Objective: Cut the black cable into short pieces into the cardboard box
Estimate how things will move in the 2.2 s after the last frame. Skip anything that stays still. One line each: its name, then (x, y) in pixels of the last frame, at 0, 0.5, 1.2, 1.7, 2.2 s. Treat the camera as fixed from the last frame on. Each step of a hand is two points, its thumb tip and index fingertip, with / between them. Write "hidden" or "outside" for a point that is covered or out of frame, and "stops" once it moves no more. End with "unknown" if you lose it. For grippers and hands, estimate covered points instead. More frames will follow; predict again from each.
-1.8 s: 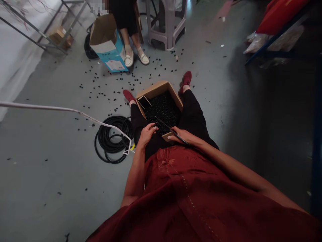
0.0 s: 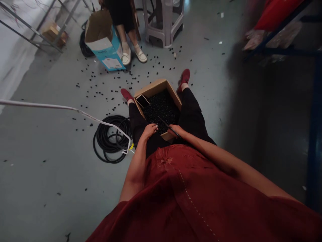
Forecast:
black scissors: (170, 128) (175, 125) (179, 124) (179, 125) (176, 121)
coiled black cable: (112, 136) (112, 136) (111, 137) (110, 138) (108, 141)
left hand: (158, 127)/(159, 127) (152, 128)/(152, 125) (158, 130)/(156, 134) (157, 132)/(154, 131) (157, 121)/(158, 117)
right hand: (168, 131)/(169, 132) (173, 127)/(173, 131) (175, 125)/(177, 129) (173, 126)/(176, 128) (173, 127)/(174, 126)

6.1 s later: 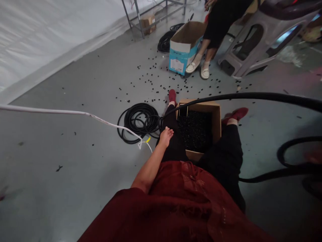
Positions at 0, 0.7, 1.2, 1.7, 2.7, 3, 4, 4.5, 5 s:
black scissors: hidden hidden (273, 164) (216, 149) (226, 150) (212, 148) (209, 143) (219, 141) (214, 149)
coiled black cable: (143, 121) (140, 118) (137, 122) (139, 123) (151, 124) (149, 125) (153, 124) (151, 122) (147, 121)
left hand: (168, 126)/(171, 128) (119, 56)/(105, 44) (128, 117)/(130, 116) (160, 112)/(162, 113) unknown

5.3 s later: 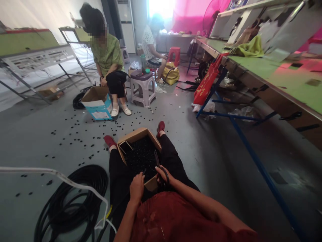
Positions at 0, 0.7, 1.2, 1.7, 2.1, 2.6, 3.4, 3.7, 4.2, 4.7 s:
black scissors: (159, 167) (156, 171) (156, 172) (153, 173) (151, 172) (152, 173) (150, 174) (150, 172) (151, 172) (148, 176)
coiled black cable: (73, 201) (70, 202) (74, 210) (78, 206) stops
left hand: (142, 176)/(142, 173) (141, 166)/(141, 162) (139, 169)/(141, 166) (142, 171)/(144, 167) (142, 171)/(146, 171) (144, 170)/(145, 174) (141, 169)/(141, 173) (141, 170)/(141, 173) (136, 173)/(137, 170) (138, 173)/(139, 170)
right hand: (155, 167)/(156, 171) (150, 178)/(153, 169) (152, 178)/(153, 168) (153, 183)/(152, 172) (152, 184)/(151, 172) (153, 181)/(152, 177) (150, 178)/(151, 177) (150, 177)/(151, 177) (149, 179)/(150, 175) (148, 186)/(149, 178)

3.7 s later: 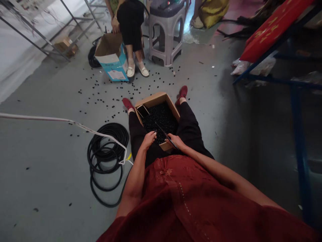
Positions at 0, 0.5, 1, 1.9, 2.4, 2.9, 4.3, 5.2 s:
left hand: (157, 133)/(157, 135) (153, 135)/(154, 132) (155, 135)/(156, 132) (156, 138)/(158, 136) (154, 139)/(156, 137) (153, 138)/(154, 138) (154, 136)/(155, 132) (156, 136)/(158, 139)
right hand: (166, 140)/(167, 140) (165, 142)/(167, 138) (165, 147)/(166, 141) (169, 143)/(168, 141) (169, 142)/(168, 141) (169, 142)/(169, 141) (165, 144)/(167, 138) (166, 144)/(167, 139)

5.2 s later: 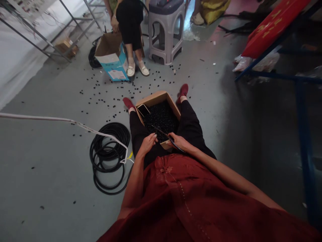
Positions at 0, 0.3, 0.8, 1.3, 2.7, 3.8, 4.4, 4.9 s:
left hand: (157, 135)/(159, 138) (159, 135)/(157, 132) (157, 134)/(158, 136) (157, 135)/(158, 139) (154, 131)/(155, 133) (154, 130)/(155, 131) (157, 134)/(159, 131) (159, 135)/(160, 131)

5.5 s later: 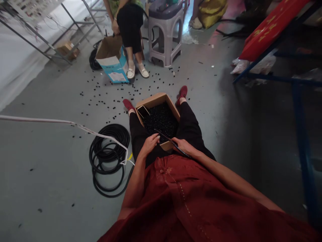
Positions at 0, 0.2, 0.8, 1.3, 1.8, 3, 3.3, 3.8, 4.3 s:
black scissors: (169, 139) (169, 139) (170, 139) (170, 137) (170, 139) (174, 133) (171, 134) (169, 138) (168, 137)
left hand: (159, 137)/(161, 135) (160, 137)/(160, 135) (159, 136)/(159, 133) (160, 135)/(159, 131) (159, 136)/(160, 133) (153, 135)/(153, 132) (154, 133)/(154, 129) (156, 133)/(157, 130) (158, 134)/(159, 131)
right hand: (174, 147)/(171, 144) (174, 148)/(171, 144) (169, 145)/(170, 143) (171, 143)/(171, 142) (170, 143)/(170, 143) (173, 138)/(172, 138) (171, 141)/(171, 136) (169, 146)/(169, 139) (168, 145)/(167, 139)

